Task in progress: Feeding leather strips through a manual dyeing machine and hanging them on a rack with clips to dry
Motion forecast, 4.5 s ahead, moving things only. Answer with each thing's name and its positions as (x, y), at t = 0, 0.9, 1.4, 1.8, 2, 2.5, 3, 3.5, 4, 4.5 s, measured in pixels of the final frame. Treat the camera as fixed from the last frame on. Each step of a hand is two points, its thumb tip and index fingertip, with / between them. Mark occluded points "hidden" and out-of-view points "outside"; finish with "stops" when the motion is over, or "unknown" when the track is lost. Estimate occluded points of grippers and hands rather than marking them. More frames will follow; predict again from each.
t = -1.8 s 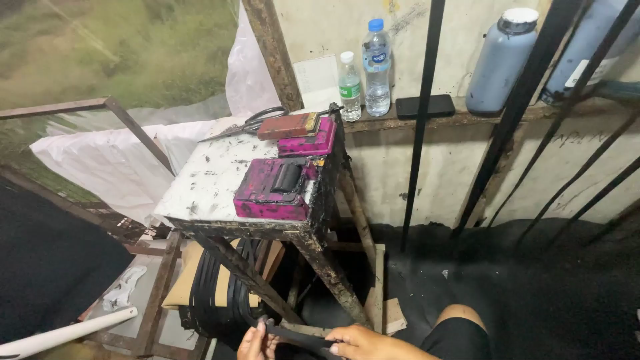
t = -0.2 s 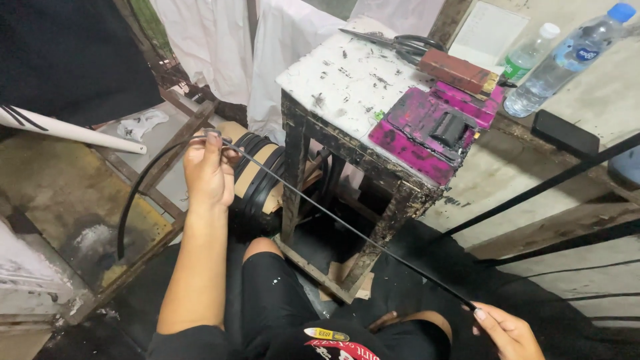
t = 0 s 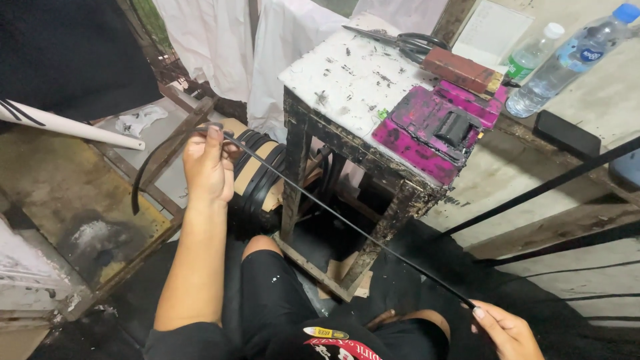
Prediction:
black leather strip: (320, 205) (298, 191) (321, 251) (358, 292) (399, 269) (400, 200) (401, 209) (338, 98) (368, 75) (404, 97)
left hand: (214, 126)/(216, 131) (195, 111)/(192, 101) (164, 169)/(144, 171) (303, 227)/(312, 222) (382, 286)/(399, 264) (353, 204)/(362, 198) (344, 201)/(354, 195) (255, 82)/(255, 72) (329, 56)/(332, 38) (382, 89)/(385, 78)

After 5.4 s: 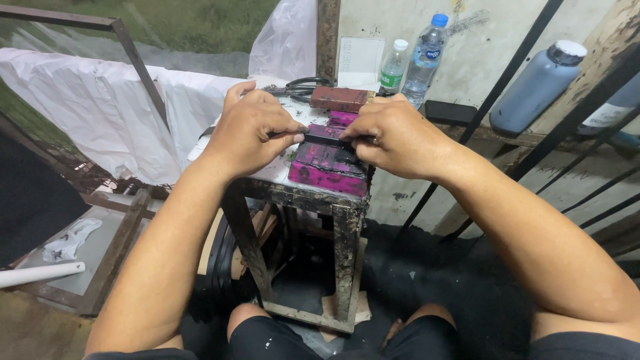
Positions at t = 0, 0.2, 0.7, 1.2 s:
black leather strip: (322, 141) (330, 141) (350, 143) (360, 146)
left hand: (300, 135)/(301, 132) (309, 137)/(309, 135) (324, 144)/(327, 138) (329, 145)/(328, 141)
right hand: (355, 145)/(347, 141) (362, 146)/(353, 141) (388, 146)/(379, 144) (414, 152)/(410, 150)

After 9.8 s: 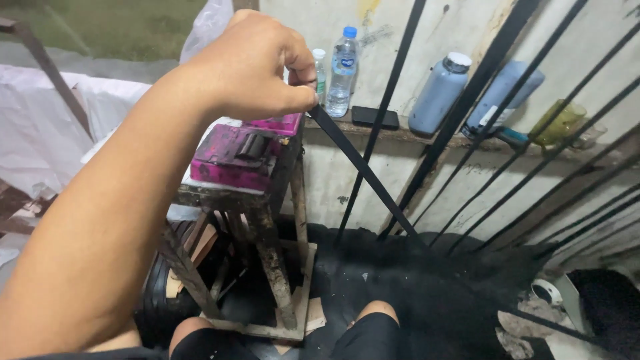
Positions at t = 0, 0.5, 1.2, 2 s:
black leather strip: (410, 230) (444, 275) (472, 244) outside
left hand: (308, 94)/(301, 97) (351, 107)/(342, 106) (584, 43)/(560, 33) outside

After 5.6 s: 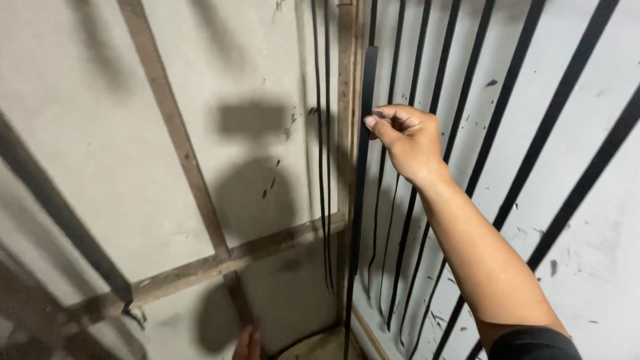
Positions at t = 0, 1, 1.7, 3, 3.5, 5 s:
black leather strip: (359, 200) (355, 114) (361, 100) (357, 93) (353, 92) (338, 92)
left hand: (259, 318)/(253, 308) outside outside outside outside outside
right hand: (371, 119)/(372, 113) (374, 35)/(378, 29) (378, 21)/(381, 16) outside outside outside

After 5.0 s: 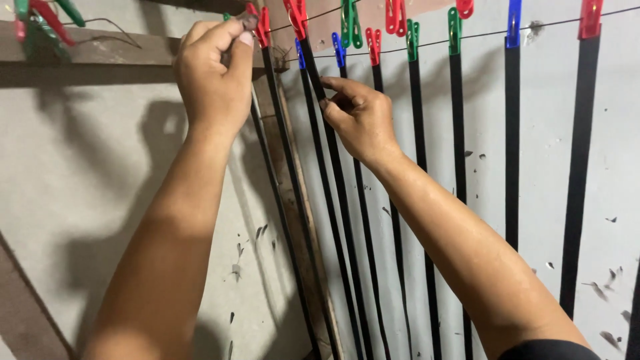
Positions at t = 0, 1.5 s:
black leather strip: (345, 210) (332, 227)
left hand: (243, 36)/(250, 23) (249, 126)/(247, 121)

